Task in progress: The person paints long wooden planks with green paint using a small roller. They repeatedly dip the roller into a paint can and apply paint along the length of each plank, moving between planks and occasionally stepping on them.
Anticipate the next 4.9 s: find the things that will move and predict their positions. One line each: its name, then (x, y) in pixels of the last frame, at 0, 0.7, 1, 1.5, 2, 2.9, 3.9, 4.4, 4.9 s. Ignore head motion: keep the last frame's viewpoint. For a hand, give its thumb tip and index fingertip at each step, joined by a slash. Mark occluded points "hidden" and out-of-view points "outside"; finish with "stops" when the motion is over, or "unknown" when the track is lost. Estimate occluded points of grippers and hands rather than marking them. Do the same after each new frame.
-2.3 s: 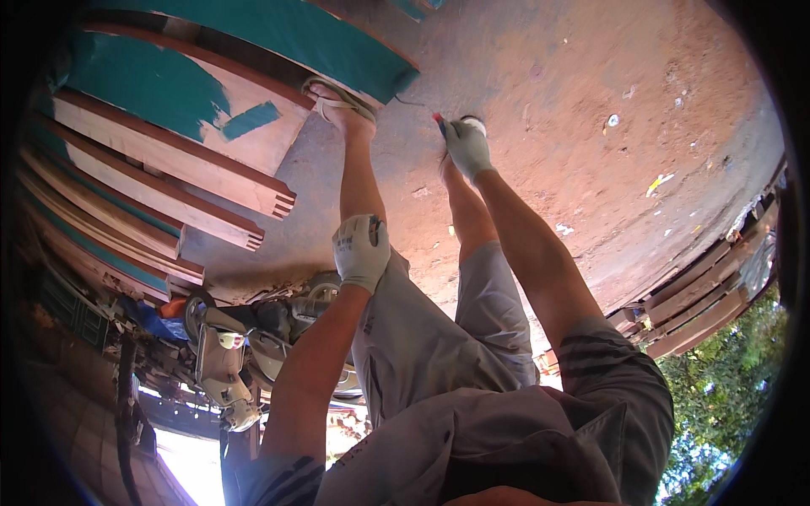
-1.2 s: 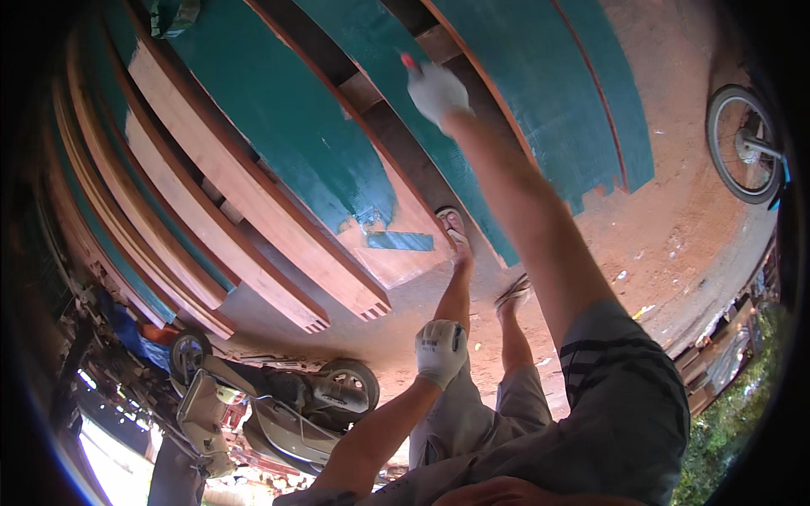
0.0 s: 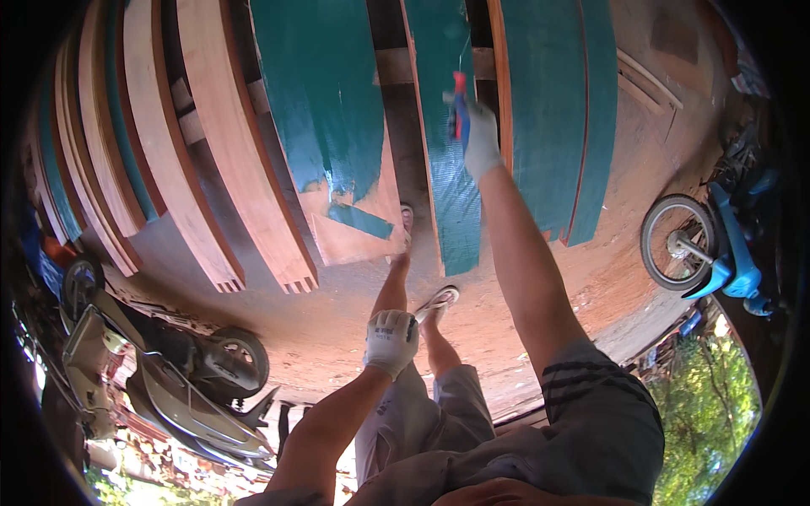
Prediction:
small paint roller with red handle: (458, 73) (454, 131) (445, 53) (457, 86) (460, 200) (456, 235) (459, 273) (465, 273) (478, 213)
left hand: (414, 326)/(411, 320) (410, 329)/(407, 327) (410, 331)/(407, 325) (412, 326)/(409, 323) (416, 331)/(413, 327) (412, 345)/(409, 339) (388, 397)/(388, 396) (357, 376)/(357, 372) (422, 336)/(413, 326)
right hand: (462, 92)/(447, 102) (460, 137)/(449, 149) (453, 69)/(442, 82) (463, 99)/(454, 111) (463, 205)/(458, 218) (462, 240)/(454, 252) (461, 280)/(458, 291) (462, 283)/(456, 292) (480, 234)/(481, 234)

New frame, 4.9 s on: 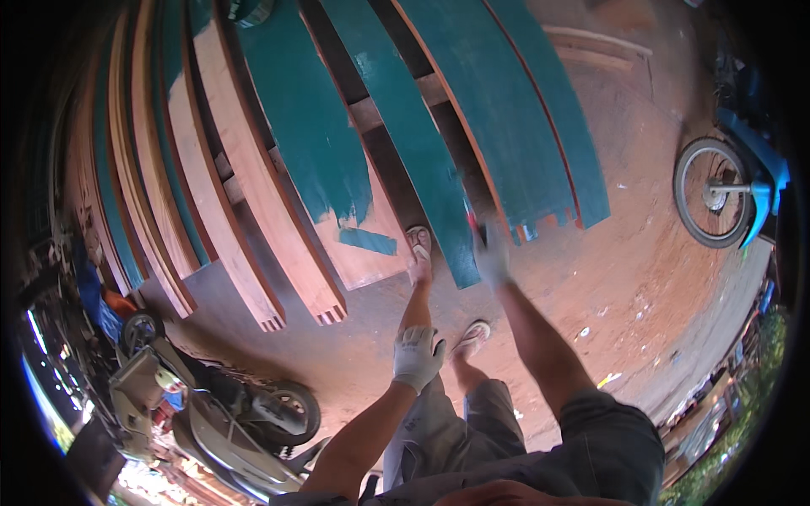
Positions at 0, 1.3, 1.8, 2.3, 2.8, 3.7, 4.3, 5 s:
small paint roller with red handle: (470, 213) (445, 180) (457, 225) (454, 195) (466, 243) (481, 296) (441, 295) (451, 295)
left hand: (440, 343)/(431, 335) (409, 311)/(405, 307) (405, 316)/(402, 311) (404, 331)/(402, 324) (403, 341)/(400, 333) (403, 358)/(398, 352) (362, 363)/(358, 354) (349, 353)/(343, 348)
right hand: (476, 231)/(480, 233) (446, 192)/(452, 194) (458, 242)/(463, 239) (459, 218)/(464, 221) (471, 265)/(475, 263) (478, 315)/(480, 313) (437, 294)/(433, 301) (441, 298)/(434, 301)

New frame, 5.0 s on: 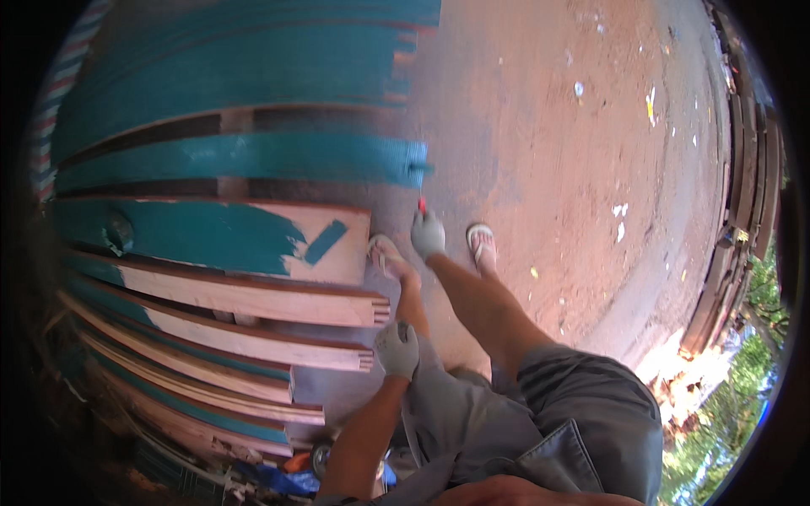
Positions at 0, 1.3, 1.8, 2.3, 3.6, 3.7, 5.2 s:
small paint roller with red handle: (421, 199) (590, 234) (541, 244) (546, 247) (158, 230) (160, 232) (209, 247)
right hand: (416, 212)/(419, 218) (580, 254)/(582, 256) (535, 267)/(533, 254) (534, 263)/(541, 265) (168, 240)/(180, 237) (165, 237)/(176, 233) (214, 253)/(226, 249)

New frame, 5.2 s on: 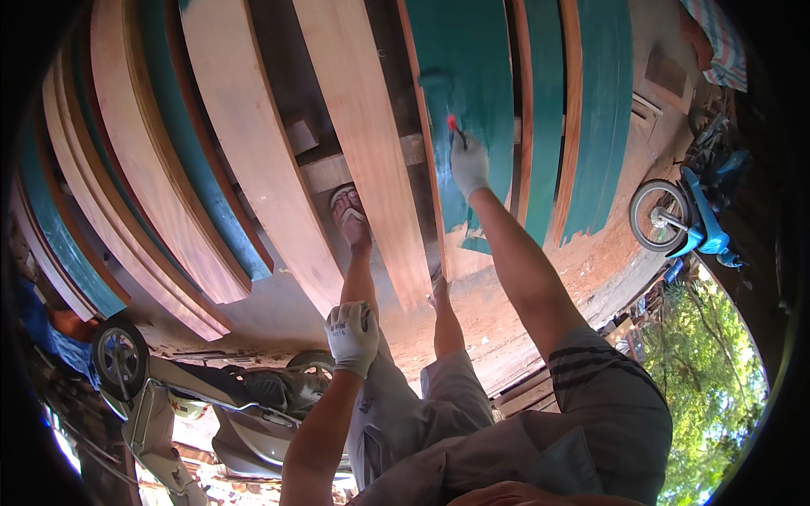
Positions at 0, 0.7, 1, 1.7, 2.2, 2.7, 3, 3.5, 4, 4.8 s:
small paint roller with red handle: (449, 116) (461, 195) (462, 270) (461, 230) (482, 259) (513, 22) (500, 21) (509, 20) (501, 136) (498, 84)
left hand: (369, 314)/(364, 306) (373, 325)/(369, 319) (377, 336)/(375, 331) (377, 332)/(374, 328) (387, 329)/(380, 325) (376, 303)/(374, 298) (369, 295)/(366, 288) stops
right hand: (457, 136)/(455, 146) (464, 208)/(463, 212) (463, 281)/(463, 284) (465, 242)/(462, 244) (485, 272)/(481, 276) (512, 38)/(508, 43) (506, 36)/(500, 42) (512, 37)/(518, 35) (503, 156)/(507, 147) (499, 106)/(502, 99)

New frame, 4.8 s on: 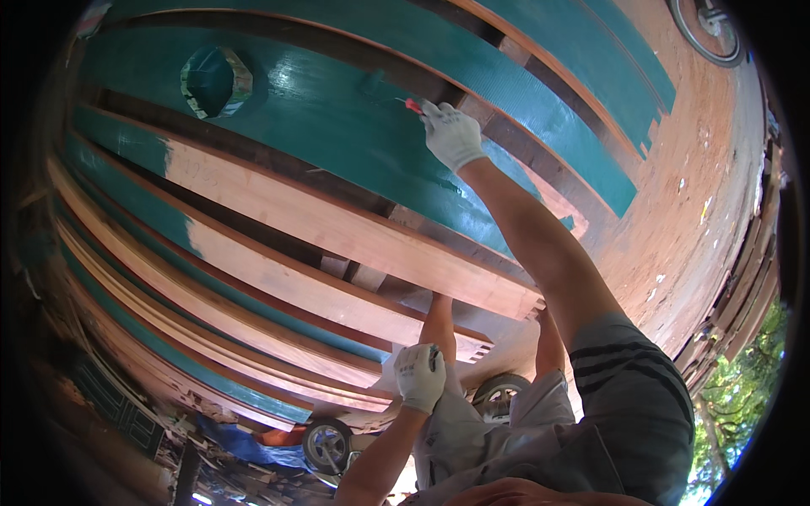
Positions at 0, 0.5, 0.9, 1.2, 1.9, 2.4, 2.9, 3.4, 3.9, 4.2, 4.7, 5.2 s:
small paint roller with red handle: (406, 102) (542, 235) (473, 196) (539, 243) (543, 255) (543, 256) (471, 170) (569, 254) (485, 160) (512, 190) (531, 254) (444, 177)
left hand: (438, 354)/(434, 351) (443, 350)/(438, 346) (450, 355)/(441, 355) (474, 351)/(463, 353) (328, 101)/(331, 64) (395, 142)/(416, 116) (470, 366)/(463, 358) (471, 353)/(462, 345) (474, 354)/(463, 345) (478, 354)/(466, 345) (475, 350)/(467, 341) (470, 341)/(458, 336)
right hand: (427, 118)/(426, 107) (553, 252)/(554, 238) (490, 214)/(488, 201) (551, 258)/(549, 246) (554, 273)/(556, 273) (554, 273)/(555, 272) (483, 186)/(487, 187) (573, 264)/(575, 265) (502, 173)/(506, 176) (527, 206)/(529, 206) (539, 264)/(537, 256) (464, 199)/(475, 187)

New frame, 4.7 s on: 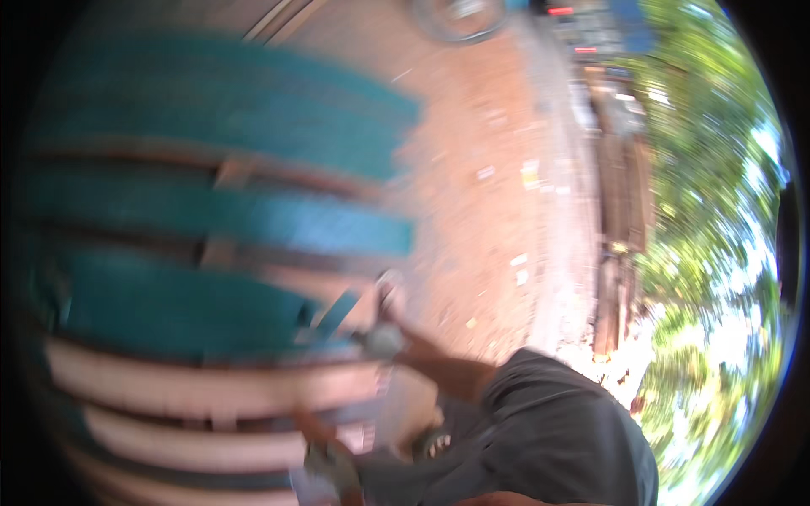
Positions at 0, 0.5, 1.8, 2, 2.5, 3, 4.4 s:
small paint roller with red handle: (339, 333) (190, 329) (50, 286) (74, 289) (279, 309) (381, 311) (172, 314)
left hand: (330, 445)/(319, 440) (318, 441)/(305, 442) (308, 449)/(298, 447) (309, 452)/(299, 450) (339, 448)/(327, 448) (353, 440)/(341, 440) (330, 448)/(321, 448)
right hand: (350, 337)/(347, 330) (212, 341)/(215, 325) (57, 278)/(61, 289) (85, 282)/(89, 295) (292, 306)/(296, 310) (392, 312)/(390, 313) (182, 313)/(195, 313)

